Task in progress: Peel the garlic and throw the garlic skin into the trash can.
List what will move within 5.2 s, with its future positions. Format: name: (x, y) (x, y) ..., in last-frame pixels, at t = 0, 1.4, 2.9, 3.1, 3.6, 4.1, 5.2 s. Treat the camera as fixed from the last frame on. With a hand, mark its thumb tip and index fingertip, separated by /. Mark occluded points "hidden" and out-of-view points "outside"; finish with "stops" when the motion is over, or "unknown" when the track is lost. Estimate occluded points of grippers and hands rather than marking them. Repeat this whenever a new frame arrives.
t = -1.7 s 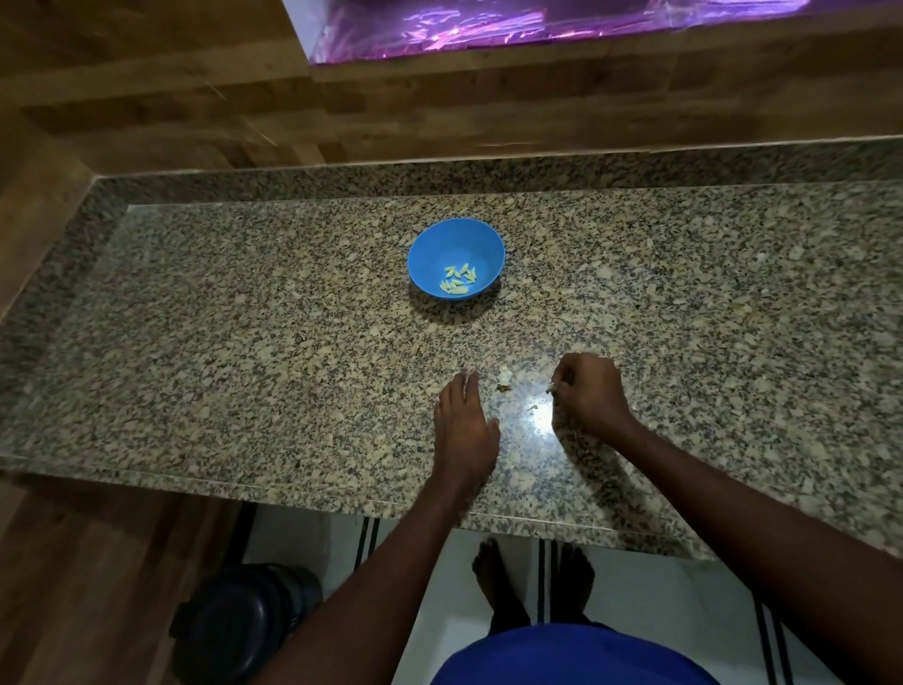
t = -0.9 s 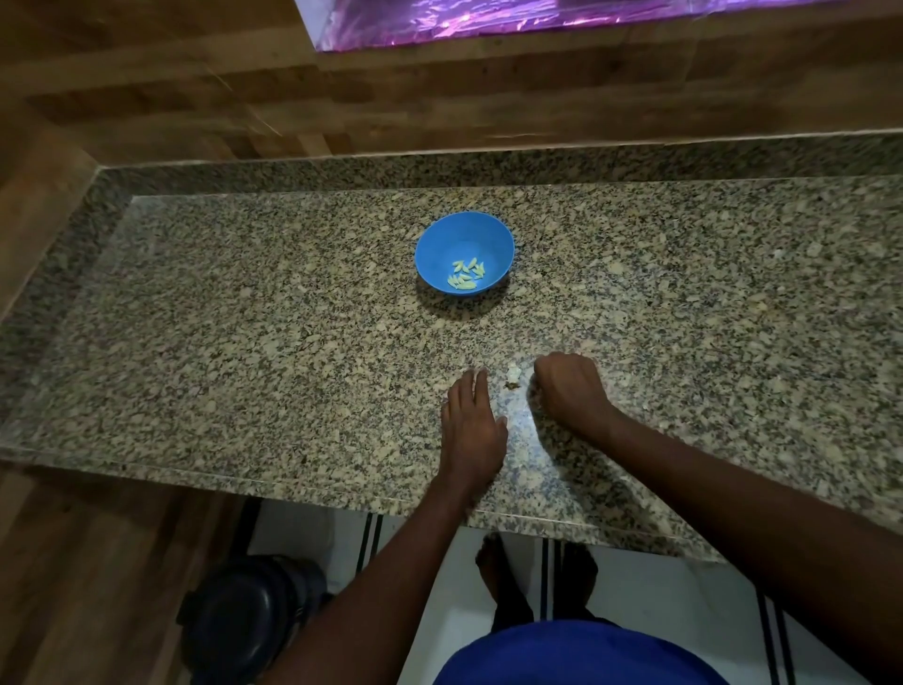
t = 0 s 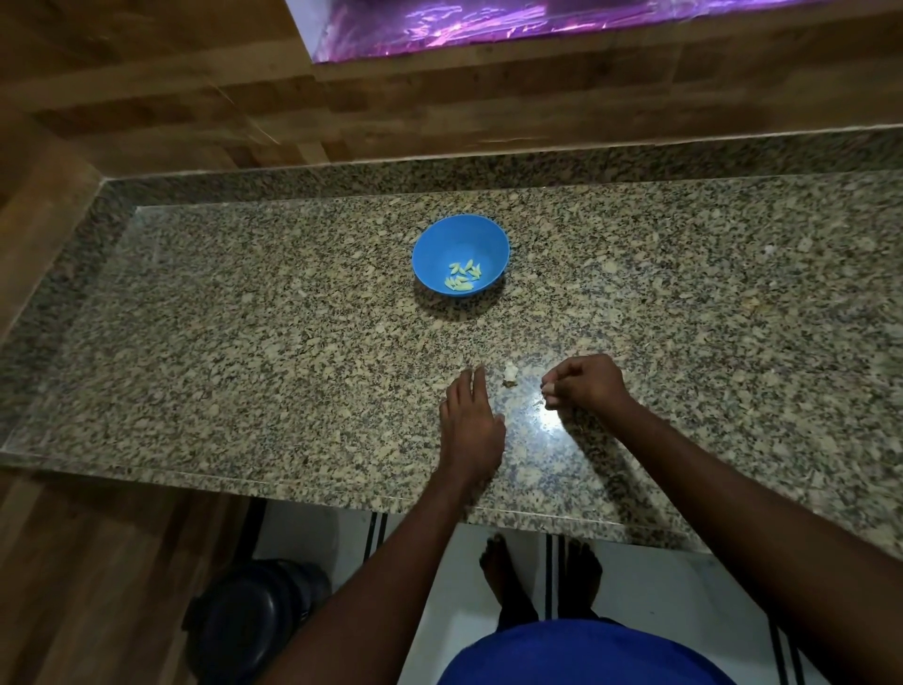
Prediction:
garlic clove: (546, 387) (547, 392) (565, 392) (568, 390) (569, 384) (574, 375) (580, 386)
left hand: (498, 412)/(478, 367) (508, 401)/(507, 388) (554, 392)/(558, 390) (561, 395)/(560, 392) (560, 383)/(566, 387) (562, 379)/(563, 384) (582, 388)/(579, 381)
right hand: (551, 394)/(554, 393) (554, 400)/(556, 400) (572, 394)/(573, 396) (576, 393)/(576, 394) (577, 391)/(575, 390) (585, 371)/(580, 390) (581, 386)/(592, 399)

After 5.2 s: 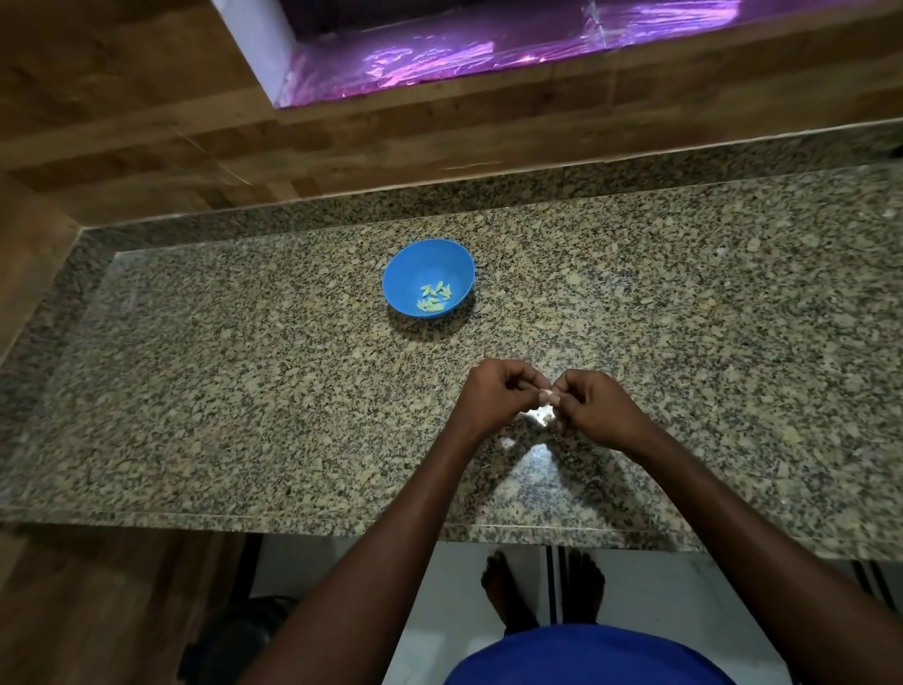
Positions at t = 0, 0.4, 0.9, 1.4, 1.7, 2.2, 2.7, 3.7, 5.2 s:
bits of garlic skin: hidden hidden hidden hidden hidden hidden hidden (565, 416) (592, 458)
left hand: (548, 398)/(544, 391) (535, 387)/(537, 391) (536, 401)/(537, 389) (540, 401)/(536, 395) (538, 410)/(536, 403) (536, 413)/(543, 406) (538, 404)/(540, 397) (524, 388)/(536, 373) (524, 452)/(534, 455)
right hand: (547, 395)/(559, 408) (554, 395)/(558, 403) (558, 412)/(559, 408) (543, 404)/(548, 409) (548, 414)/(551, 417) (552, 416)/(548, 417) (549, 410)/(549, 415) (575, 424)/(571, 420) (597, 466)/(594, 459)

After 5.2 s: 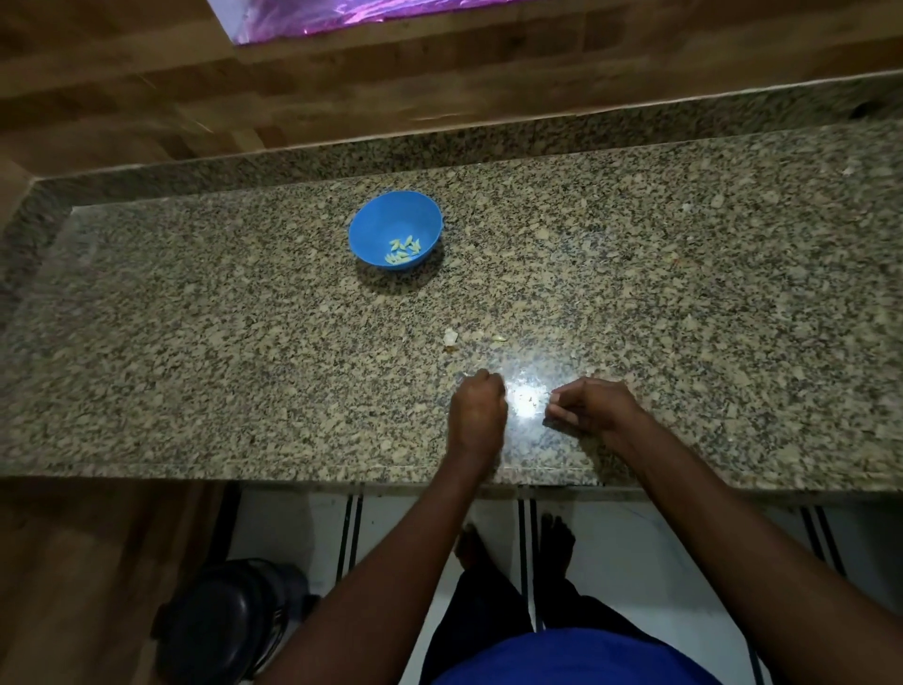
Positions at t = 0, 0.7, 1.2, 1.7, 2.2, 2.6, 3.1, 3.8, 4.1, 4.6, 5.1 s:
garlic clove: (499, 339) (499, 339) (499, 339) (499, 339) (499, 339) (499, 339) (499, 339) (499, 339) (501, 344) (469, 282) (421, 230)
bits of garlic skin: (552, 401) (131, 606) outside (114, 668) (211, 609) hidden hidden hidden hidden hidden hidden
left hand: (487, 398)/(497, 401) (99, 636)/(93, 630) outside outside (203, 627)/(195, 635) (138, 651)/(145, 643) outside (402, 384)/(416, 389) (468, 376)/(468, 361) (425, 368)/(432, 355) (417, 350)/(430, 348)
right hand: (557, 408)/(554, 401) (149, 608)/(140, 611) outside (130, 662)/(123, 666) (211, 608)/(221, 598) (176, 611)/(186, 614) (62, 606)/(63, 617) (444, 378)/(443, 390) (498, 348)/(498, 344) (467, 279)/(465, 286) (414, 223)/(415, 225)

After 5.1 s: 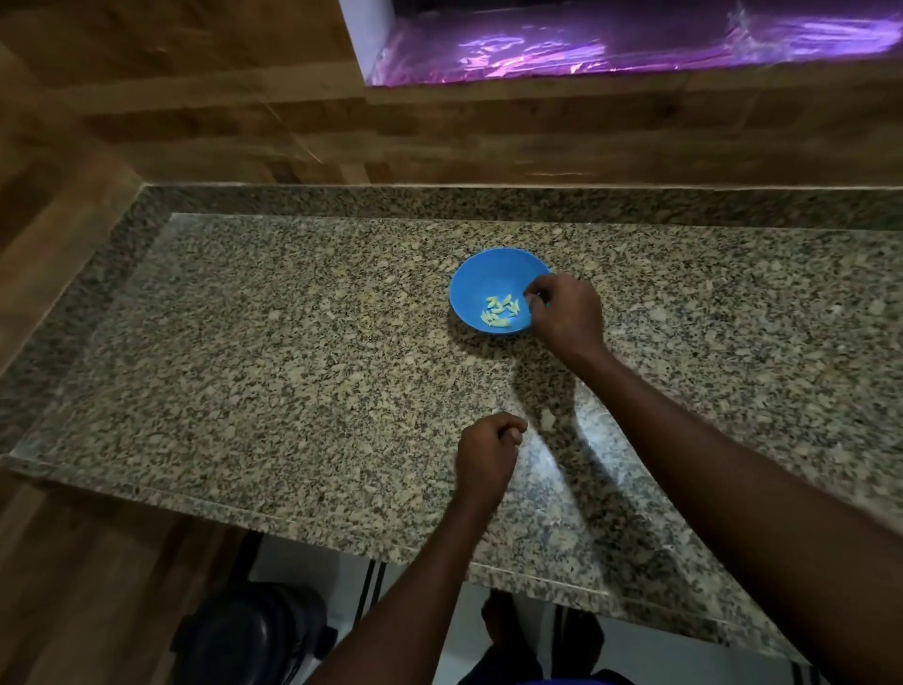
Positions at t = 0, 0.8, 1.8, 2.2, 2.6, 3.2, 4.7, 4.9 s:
partial garlic bulb: (547, 421) (571, 423) (582, 421) (593, 419) (592, 414) (595, 415) (527, 415) (527, 415)
left hand: (509, 430)/(524, 429) (575, 425)/(568, 420) (585, 425)/(580, 420) (597, 424)/(591, 419) (588, 417)/(587, 408) (591, 422)/(589, 410) (561, 437)/(566, 426) (560, 466)/(567, 443)
right hand: (531, 296)/(529, 296) (578, 427)/(577, 431) (596, 421)/(598, 420) (604, 416)/(608, 418) (605, 429)/(600, 424) (606, 426)/(602, 427) (611, 449)/(606, 453) (611, 455)/(612, 455)

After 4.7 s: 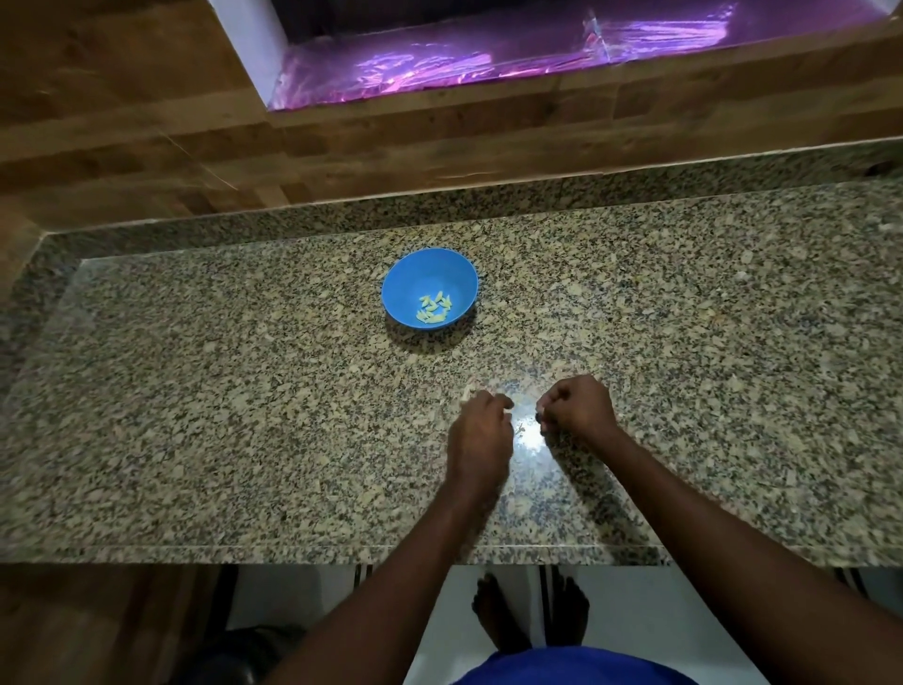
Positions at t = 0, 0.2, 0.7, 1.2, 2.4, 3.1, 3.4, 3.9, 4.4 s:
left hand: (503, 412)/(506, 401) (507, 439)/(511, 417) (506, 437)/(509, 409) (539, 411)/(537, 412) (539, 404)/(537, 399) (537, 427)/(529, 427) (543, 413)/(544, 415) (552, 408)/(551, 411) (539, 430)/(548, 429)
right hand: (549, 414)/(544, 419) (551, 421)/(551, 420) (537, 404)/(542, 401) (545, 401)/(551, 413) (554, 407)/(550, 417) (556, 422)/(563, 424) (557, 423)/(561, 426) (564, 425)/(556, 424) (563, 420)/(570, 426)

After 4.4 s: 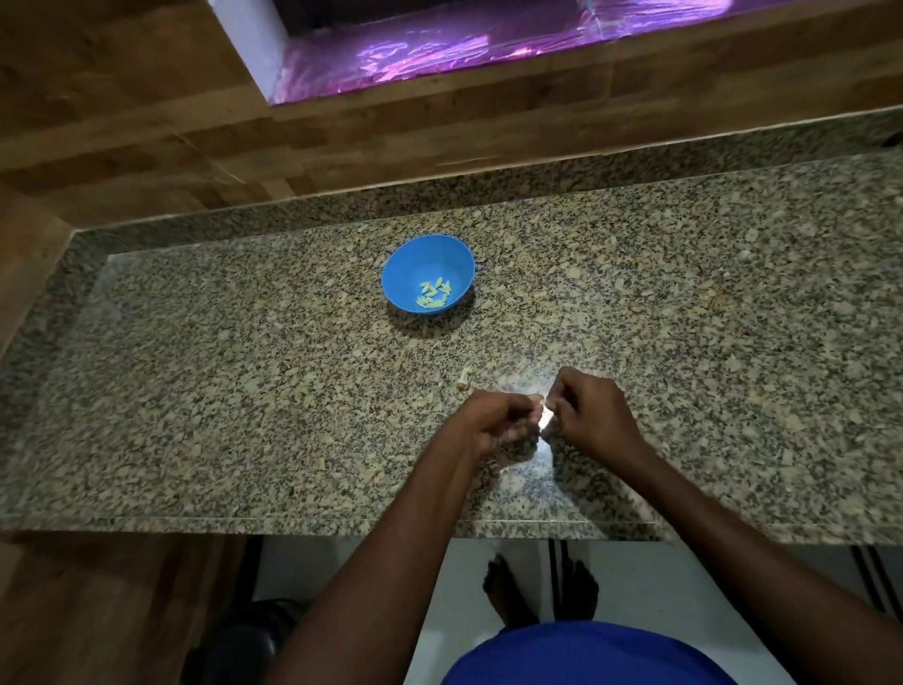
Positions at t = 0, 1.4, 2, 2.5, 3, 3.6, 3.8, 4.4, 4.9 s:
garlic clove: (540, 405) (538, 388) (533, 391) (533, 390) (524, 387) (536, 388) (538, 388) (506, 350) hidden
bits of garlic skin: hidden hidden hidden hidden (545, 390) (545, 393) (547, 391) (566, 399) (578, 414)
left hand: (531, 409)/(538, 409) (536, 398)/(539, 387) (532, 391)/(533, 391) (531, 395)/(528, 394) (524, 387)/(514, 397) (530, 389)/(529, 392) (532, 386)/(528, 401) (495, 354)/(507, 346) (551, 426)/(548, 415)
right hand: (553, 399)/(559, 405) (549, 393)/(549, 401) (548, 397)/(547, 404) (544, 396)/(542, 398) (546, 395)/(551, 398) (546, 393)/(550, 399) (551, 393)/(548, 402) (571, 399)/(564, 409) (588, 417)/(579, 423)

